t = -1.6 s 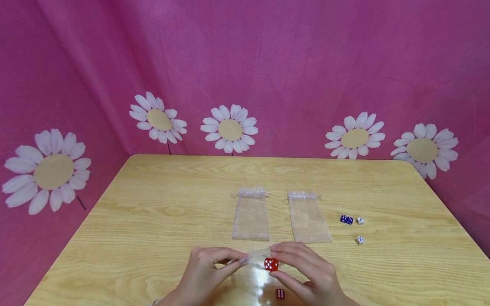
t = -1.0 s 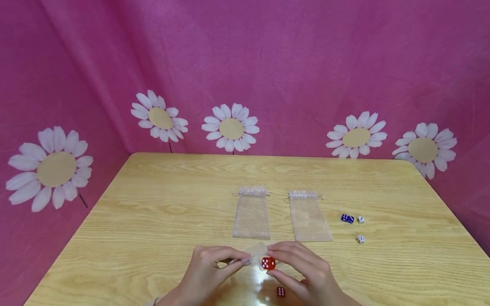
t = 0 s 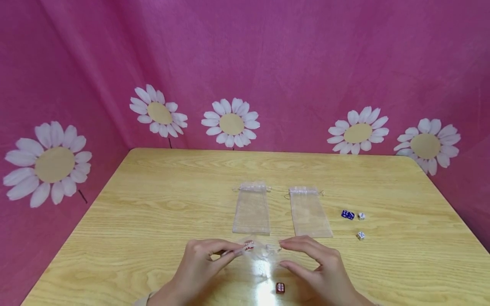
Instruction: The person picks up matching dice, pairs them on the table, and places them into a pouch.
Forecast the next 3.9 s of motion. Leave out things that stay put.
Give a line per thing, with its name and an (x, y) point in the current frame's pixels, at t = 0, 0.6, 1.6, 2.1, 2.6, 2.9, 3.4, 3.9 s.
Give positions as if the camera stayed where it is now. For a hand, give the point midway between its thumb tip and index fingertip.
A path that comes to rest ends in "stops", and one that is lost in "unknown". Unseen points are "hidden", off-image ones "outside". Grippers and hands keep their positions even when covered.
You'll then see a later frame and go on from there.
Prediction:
red die: (280, 288) (280, 288) (279, 286) (273, 286) (275, 277) (279, 274) (282, 264) (270, 257)
right hand: (282, 250) (284, 272) (279, 283) (272, 285) (277, 273) (282, 269) (286, 261) (274, 253)

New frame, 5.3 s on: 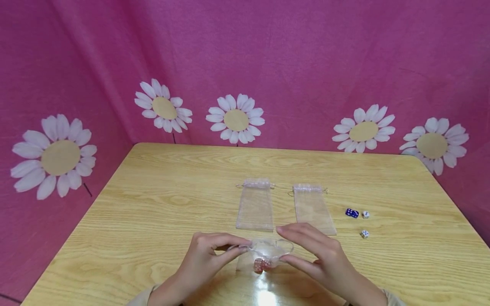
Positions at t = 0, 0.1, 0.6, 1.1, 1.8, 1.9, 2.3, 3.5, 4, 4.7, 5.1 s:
red die: (259, 266) (259, 265) (258, 263) (258, 262) (258, 261) (258, 261) (259, 260) (232, 240) (211, 217) (205, 220) (206, 216)
red die: (266, 264) (267, 264) (268, 263) (267, 262) (266, 263) (266, 263) (267, 262) (239, 241) (217, 218) (212, 221) (213, 218)
sheer drawstring pouch: (262, 256) (262, 256) (260, 253) (259, 250) (258, 246) (258, 246) (257, 244) (227, 231) (204, 212) (202, 204) (204, 198)
left hand: (251, 242) (251, 242) (246, 235) (238, 230) (228, 223) (227, 222) (224, 221) (188, 212) (167, 197) (174, 174) (181, 170)
right hand: (281, 241) (281, 243) (286, 242) (290, 237) (297, 234) (298, 233) (300, 232) (275, 221) (248, 203) (242, 185) (243, 177)

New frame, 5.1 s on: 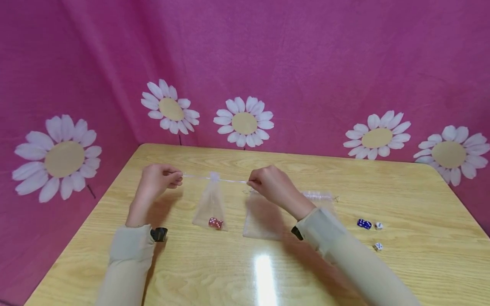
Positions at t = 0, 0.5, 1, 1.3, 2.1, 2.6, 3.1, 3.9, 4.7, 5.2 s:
left hand: (187, 173) (192, 176) (190, 175) (190, 167) (260, 199) (271, 215) (270, 221) stops
right hand: (251, 183) (248, 183) (249, 183) (252, 182) (294, 210) (321, 220) (332, 222) (362, 219) (377, 231) (373, 243)

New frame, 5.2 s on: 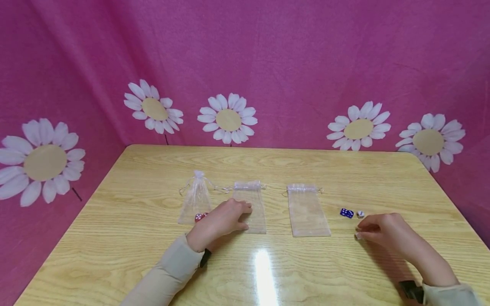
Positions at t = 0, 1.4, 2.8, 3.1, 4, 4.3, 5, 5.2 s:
white die with blue pips: (358, 235) (343, 232) (299, 247) (286, 260) (271, 278) stops
right hand: (354, 231) (340, 231) (298, 244) (285, 257) (272, 276) (273, 277) (274, 269) (280, 258)

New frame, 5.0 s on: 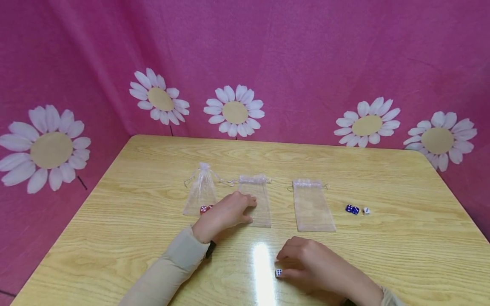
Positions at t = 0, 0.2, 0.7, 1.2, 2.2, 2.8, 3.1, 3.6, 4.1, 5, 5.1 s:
white die with blue pips: (366, 211) (366, 211) (366, 211) (366, 211) (366, 211) (366, 210) (366, 211) (363, 208) (346, 212) (311, 240) (306, 246)
right hand: (279, 264) (285, 253) (310, 227) (345, 207) (362, 206) (362, 210) (362, 210) (360, 208) (344, 212) (310, 239) (305, 246)

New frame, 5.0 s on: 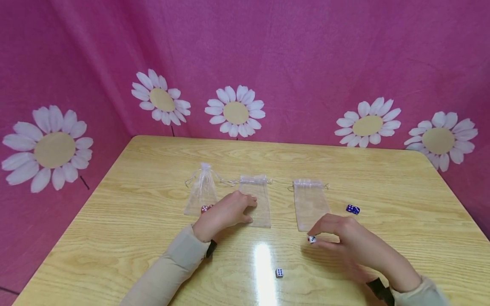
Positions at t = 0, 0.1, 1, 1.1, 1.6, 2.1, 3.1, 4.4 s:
sheer drawstring pouch: (257, 201) (257, 201) (257, 201) (257, 201) (257, 201) (256, 205) (254, 205) (276, 203)
white die with blue pips: (312, 239) (306, 245) (289, 272) stops
right hand: (311, 239) (305, 246) (288, 271) (288, 272) (287, 272) (287, 270) (292, 261) (299, 201)

